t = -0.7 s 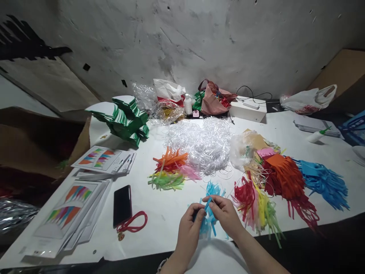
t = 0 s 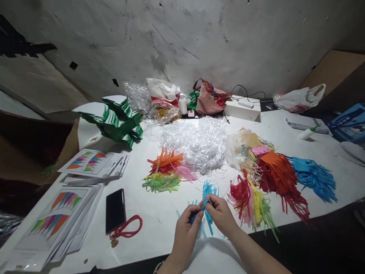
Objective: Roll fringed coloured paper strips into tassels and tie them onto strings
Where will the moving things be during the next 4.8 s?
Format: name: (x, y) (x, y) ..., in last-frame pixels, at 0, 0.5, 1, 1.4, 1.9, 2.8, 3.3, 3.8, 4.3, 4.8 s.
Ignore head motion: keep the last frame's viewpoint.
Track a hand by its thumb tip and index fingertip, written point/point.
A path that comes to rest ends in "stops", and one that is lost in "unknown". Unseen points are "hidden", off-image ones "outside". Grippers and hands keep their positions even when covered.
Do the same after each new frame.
light blue paper tassel: (195, 216) (195, 217) (197, 216) (197, 213) (238, 207) (235, 194) stops
light blue paper tassel: (209, 195) (209, 195) (209, 195) (209, 195) (209, 195) (176, 191) (211, 180) stops
orange paper tassel: (167, 160) (167, 160) (167, 160) (167, 160) (167, 160) (167, 160) (167, 160) (140, 156) (191, 184) (194, 214)
thin white string: hidden (206, 196) (203, 200) (202, 203) (207, 192) (216, 192) (199, 189) (200, 190) (202, 191) (203, 193)
left hand: (203, 212)/(202, 213) (197, 203)/(197, 205) (195, 204)/(194, 205) (202, 211)/(201, 205) (180, 193)/(181, 194) (175, 196)/(177, 197) (146, 174)/(146, 173) (126, 165)/(128, 164) (179, 202)/(182, 193) (190, 204)/(191, 203)
right hand: (205, 204)/(204, 210) (211, 196)/(207, 206) (208, 202)/(205, 212) (204, 204)/(202, 211) (244, 192)/(244, 196) (216, 192)/(216, 197) (199, 187)/(201, 194) unknown

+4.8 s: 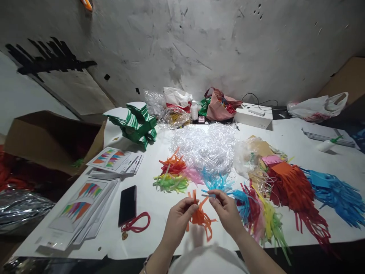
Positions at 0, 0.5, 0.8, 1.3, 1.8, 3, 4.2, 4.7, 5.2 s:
light blue paper tassel: (216, 183) (216, 183) (216, 183) (216, 183) (216, 183) (216, 183) (214, 184) (189, 192) (189, 186)
orange paper tassel: (200, 216) (209, 229) (208, 230) (207, 227) (207, 223) (208, 218) hidden (239, 213) (239, 213)
thin white string: (210, 196) (213, 207) (213, 207) hidden hidden (213, 202) (211, 191) hidden hidden
left hand: (197, 206)/(198, 204) (211, 215)/(211, 216) (211, 215)/(212, 217) (211, 218)/(212, 222) (210, 219)/(212, 218) (207, 214)/(204, 215) (207, 194)/(207, 185) (172, 196)/(175, 194) (151, 178)/(153, 182)
right hand: (209, 199)/(206, 195) (212, 208)/(206, 211) (212, 211)/(207, 211) (215, 217)/(210, 216) (214, 214)/(209, 212) (211, 210)/(209, 202) (216, 196)/(213, 204) (204, 198)/(204, 206) (195, 201)/(196, 210)

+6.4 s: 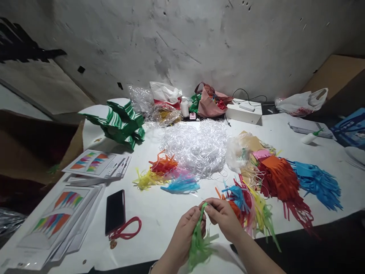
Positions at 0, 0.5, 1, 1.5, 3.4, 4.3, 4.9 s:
light green paper tassel: (199, 242) (201, 244) (199, 245) (194, 233) (232, 181) stops
yellow paper tassel: (148, 180) (148, 180) (148, 180) (148, 180) (148, 180) (167, 196) (188, 214)
thin white string: hidden (207, 211) (208, 208) (203, 201) hidden hidden hidden
left hand: (200, 209)/(202, 219) (204, 213)/(203, 225) (205, 217)/(206, 220) (194, 206)/(195, 209) (166, 188)/(169, 192) unknown
right hand: (205, 207)/(201, 211) (206, 213)/(204, 215) (207, 213)/(205, 212) (209, 205)/(208, 216) (205, 193)/(198, 180) (181, 201)/(182, 210) (186, 198)/(184, 205)

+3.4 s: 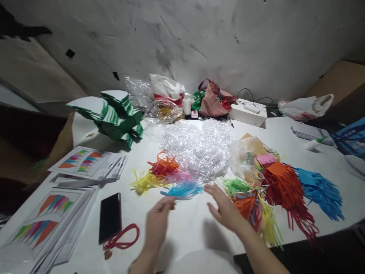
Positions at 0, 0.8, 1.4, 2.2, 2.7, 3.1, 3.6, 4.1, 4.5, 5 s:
yellow paper tassel: (147, 183) (169, 204) (197, 231) (215, 247) (211, 247) (210, 247) (203, 244) (209, 253) (210, 256) (212, 240)
thin white string: hidden hidden hidden (220, 211) (210, 207) (211, 212) (212, 219) (218, 222) (219, 225) (213, 219)
right hand: (212, 202)/(205, 188) (185, 210)/(186, 219) (197, 215)/(194, 221) (219, 221)/(216, 219) (220, 224)/(219, 227) (214, 221)/(216, 226) (222, 220)/(219, 227) (228, 239)/(222, 242) (226, 233)/(220, 236) (216, 219)/(214, 227)

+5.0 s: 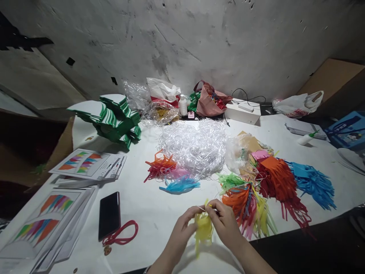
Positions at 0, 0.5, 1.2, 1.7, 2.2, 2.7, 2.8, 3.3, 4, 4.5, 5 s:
yellow paper tassel: (204, 227) (210, 222) (210, 214) (210, 214) (210, 214) hidden hidden hidden hidden hidden hidden
pink paper tassel: (180, 175) (180, 175) (180, 174) (184, 180) (190, 198) (197, 209) (195, 217) (195, 226) (203, 237) (202, 238) (202, 229)
thin white string: (205, 209) (202, 205) (202, 190) (202, 182) (202, 194) (202, 210) (201, 213) (198, 208) (209, 208) (213, 202) (203, 207)
left hand: (201, 222)/(205, 211) (190, 204)/(192, 209) (175, 175)/(178, 168) (178, 196)/(186, 192) (177, 218)/(184, 209) (191, 203)/(194, 208) (190, 204)/(194, 211) (185, 205)/(187, 205) (204, 218)/(206, 219) stops
right hand: (207, 208)/(207, 215) (215, 204)/(215, 209) (189, 199)/(190, 209) (199, 183)/(200, 186) (195, 192)/(196, 196) (200, 213)/(195, 212) (201, 214)/(196, 215) (201, 210)/(202, 216) (206, 210)/(203, 210) (206, 210)/(203, 212) (204, 210)/(206, 212)

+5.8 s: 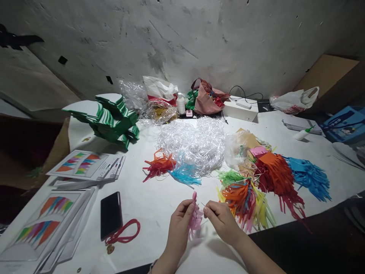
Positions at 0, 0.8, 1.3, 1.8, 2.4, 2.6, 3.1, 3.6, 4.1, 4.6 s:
light blue paper tassel: (185, 176) (185, 176) (185, 176) (185, 176) (185, 176) (182, 180) (198, 233) (209, 242) (200, 242) (201, 237)
pink paper tassel: (195, 218) (198, 217) (215, 210) (206, 201) (206, 201) (206, 201) hidden hidden hidden hidden
thin white string: (202, 205) (197, 197) (194, 193) (194, 186) (186, 197) (195, 197) (196, 200) (199, 206) (203, 208) (209, 211)
left hand: (194, 205)/(194, 204) (202, 210)/(203, 205) (175, 188)/(177, 191) (170, 169)/(172, 175) (174, 171)/(173, 177) (173, 181)/(172, 186) (197, 220)/(193, 223) (200, 224)/(204, 221) (206, 230)/(200, 238) (207, 230)/(202, 237)
right hand: (204, 208)/(206, 222) (201, 204)/(204, 209) (225, 200)/(221, 199) (192, 189)/(194, 200) (188, 202)/(189, 213) (194, 203)/(196, 215) (194, 212)/(193, 215) (204, 217)/(201, 221) (204, 220)/(204, 224) (210, 223)/(209, 225)

